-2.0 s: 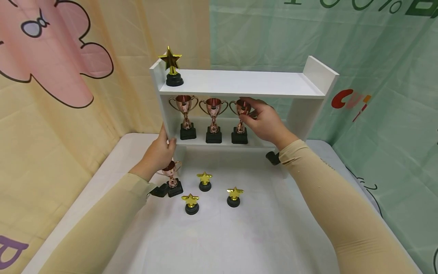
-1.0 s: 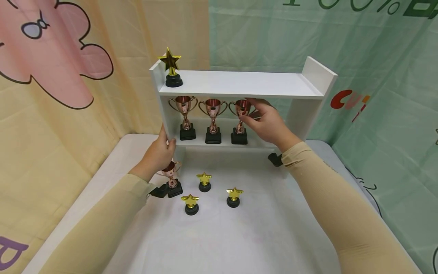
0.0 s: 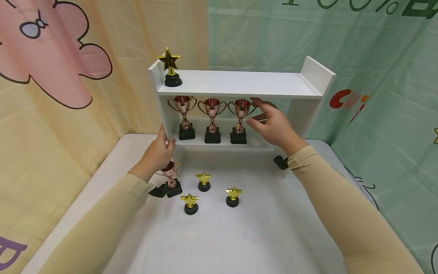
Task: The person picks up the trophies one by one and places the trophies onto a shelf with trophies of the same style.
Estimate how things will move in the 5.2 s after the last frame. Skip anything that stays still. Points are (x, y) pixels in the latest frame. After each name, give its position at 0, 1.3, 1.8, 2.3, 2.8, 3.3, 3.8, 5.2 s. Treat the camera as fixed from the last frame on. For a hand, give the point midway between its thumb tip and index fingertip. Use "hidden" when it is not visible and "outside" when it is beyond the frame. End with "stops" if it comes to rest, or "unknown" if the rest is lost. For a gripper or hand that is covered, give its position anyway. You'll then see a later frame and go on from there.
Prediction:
right hand: (248, 108) (264, 125) (271, 135) (278, 146) (285, 158) (294, 158) (303, 151) (295, 131)

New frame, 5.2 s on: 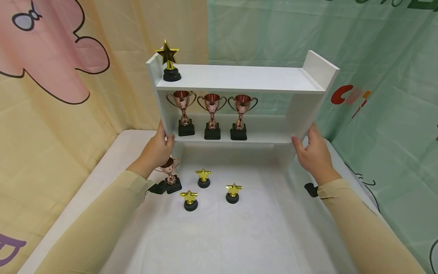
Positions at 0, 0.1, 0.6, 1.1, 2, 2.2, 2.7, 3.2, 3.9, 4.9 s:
left hand: (168, 123) (168, 123) (168, 124) (168, 123) (162, 147) (164, 155) (168, 161) stops

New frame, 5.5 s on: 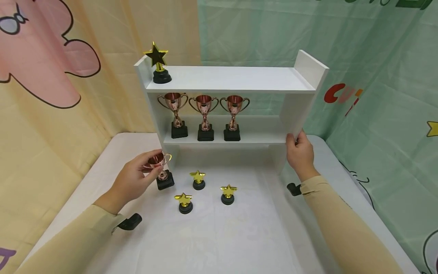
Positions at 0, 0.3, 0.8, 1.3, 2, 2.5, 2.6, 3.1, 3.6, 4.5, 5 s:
bronze cup trophy with black square base: (162, 171) (168, 169) (180, 165) (193, 161) (213, 155) (225, 152) (228, 151) (238, 148) (249, 141) (263, 132) (265, 127)
left hand: (159, 161) (166, 158) (180, 154) (193, 150) (216, 143) (229, 139) (232, 138) (244, 134) (256, 128) (270, 116) (274, 113)

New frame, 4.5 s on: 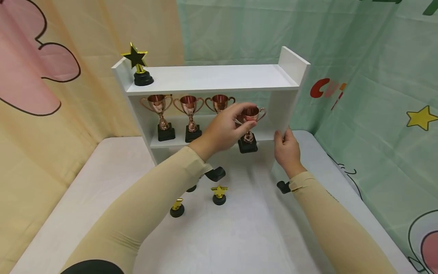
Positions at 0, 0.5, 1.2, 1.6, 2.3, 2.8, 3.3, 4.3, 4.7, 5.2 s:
bronze cup trophy with black square base: (249, 130) (251, 125) (253, 123) (253, 121) (254, 120) stops
left hand: (256, 114) (259, 111) (258, 106) (258, 106) (259, 103) (259, 102) (258, 101) (256, 102) stops

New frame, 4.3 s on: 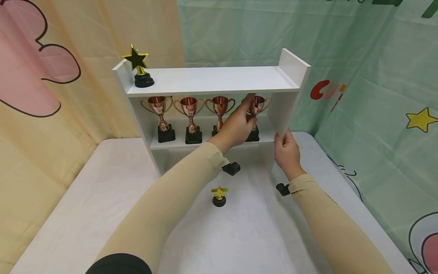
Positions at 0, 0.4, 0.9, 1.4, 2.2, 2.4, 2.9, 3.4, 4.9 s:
left hand: (256, 103) (256, 103) (255, 104) (254, 107) (251, 116) (250, 121) (245, 137) (237, 150) (214, 169)

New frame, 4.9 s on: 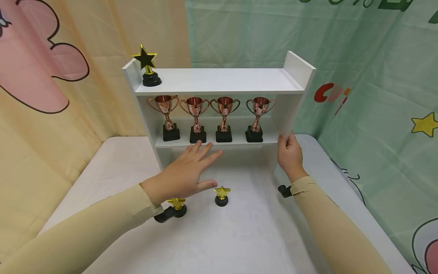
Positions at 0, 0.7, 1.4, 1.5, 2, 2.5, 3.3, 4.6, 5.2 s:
gold star trophy with round black base: (179, 207) (179, 207) (179, 207) (179, 207) (179, 207) (179, 207) (177, 206) (177, 206) (178, 197)
left hand: (218, 169) (202, 178) (187, 191) (185, 193) (182, 199) (181, 200) (180, 202) (178, 201) (177, 192)

